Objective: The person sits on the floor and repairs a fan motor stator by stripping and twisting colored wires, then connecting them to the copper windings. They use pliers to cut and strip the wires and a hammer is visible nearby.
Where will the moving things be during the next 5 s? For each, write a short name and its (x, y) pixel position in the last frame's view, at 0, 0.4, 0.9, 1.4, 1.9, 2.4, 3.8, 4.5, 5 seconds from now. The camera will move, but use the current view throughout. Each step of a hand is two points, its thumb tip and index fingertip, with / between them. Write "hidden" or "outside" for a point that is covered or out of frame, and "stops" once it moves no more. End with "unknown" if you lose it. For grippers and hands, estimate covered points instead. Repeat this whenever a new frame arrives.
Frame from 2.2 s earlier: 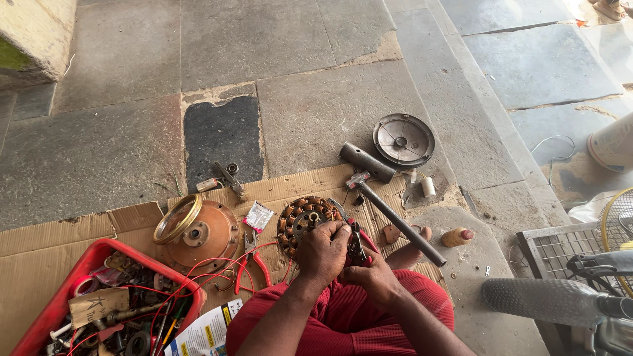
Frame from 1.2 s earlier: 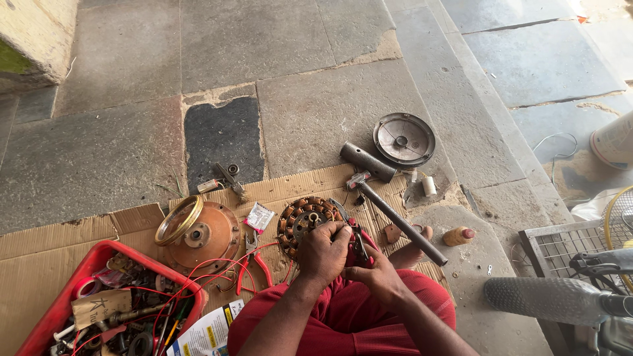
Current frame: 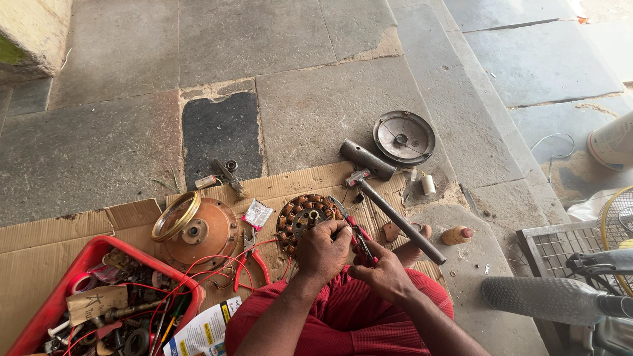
red-handled wire stripper: (362, 247) (363, 246) (391, 236) (406, 301) (400, 314) stops
right hand: (350, 270)/(356, 260) (352, 263)/(352, 256) (385, 254)/(383, 238) (428, 325)/(412, 305) (346, 239)/(345, 226) (357, 228)/(350, 231) (361, 224)/(354, 216) (350, 234)/(350, 222) (352, 230)/(351, 222)

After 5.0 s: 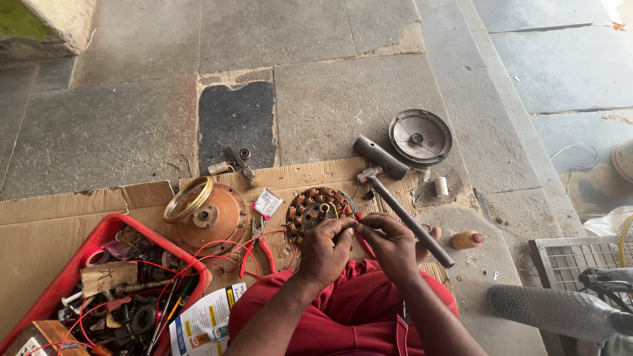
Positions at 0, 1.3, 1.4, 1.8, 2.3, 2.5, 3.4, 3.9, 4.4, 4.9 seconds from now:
bunch of thin colored lead wires: (356, 222) (341, 217) (341, 214) (335, 202) (353, 242) (348, 228) (340, 223) (337, 218) stops
left hand: (351, 229)/(354, 221) (329, 206)/(339, 197) (330, 198)/(340, 191) (331, 194)/(321, 177) (348, 245)/(352, 240) (343, 233)/(345, 227) (334, 232)/(338, 219) (336, 228)/(338, 222) (336, 224)/(334, 217) (335, 226)/(334, 214)
right hand: (363, 229)/(362, 219) (343, 230)/(340, 221) (339, 225)/(337, 218) (336, 219)/(335, 216) (348, 230)/(350, 221) (352, 228)/(352, 219) (350, 235)/(350, 225) (348, 232)/(344, 221) (366, 219)/(366, 214) (347, 225)/(347, 216)

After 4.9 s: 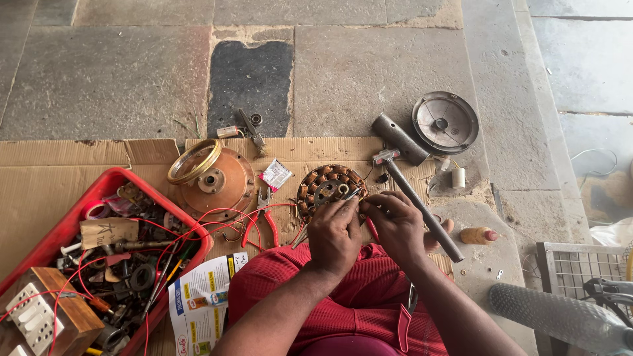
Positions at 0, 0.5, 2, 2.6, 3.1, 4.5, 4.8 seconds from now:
right hand: (366, 209)/(367, 199) (366, 211)/(364, 202) (370, 208)/(363, 196) (369, 205)/(370, 201) (385, 201)/(375, 190) (373, 205)/(373, 197) (382, 199)/(375, 205)

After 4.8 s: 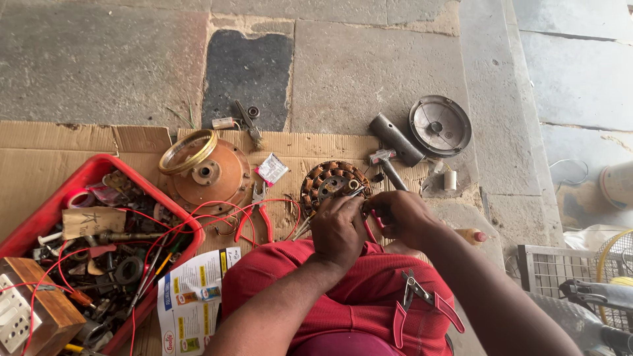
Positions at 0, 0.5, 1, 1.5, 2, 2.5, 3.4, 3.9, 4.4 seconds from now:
right hand: (379, 198)/(371, 204) (374, 208)/(373, 198) (387, 204)/(381, 197) (377, 201)/(376, 200) (381, 214)/(376, 197) (377, 210)/(371, 201) (381, 202)/(372, 207) (377, 211)/(378, 200) (389, 207)/(384, 200)

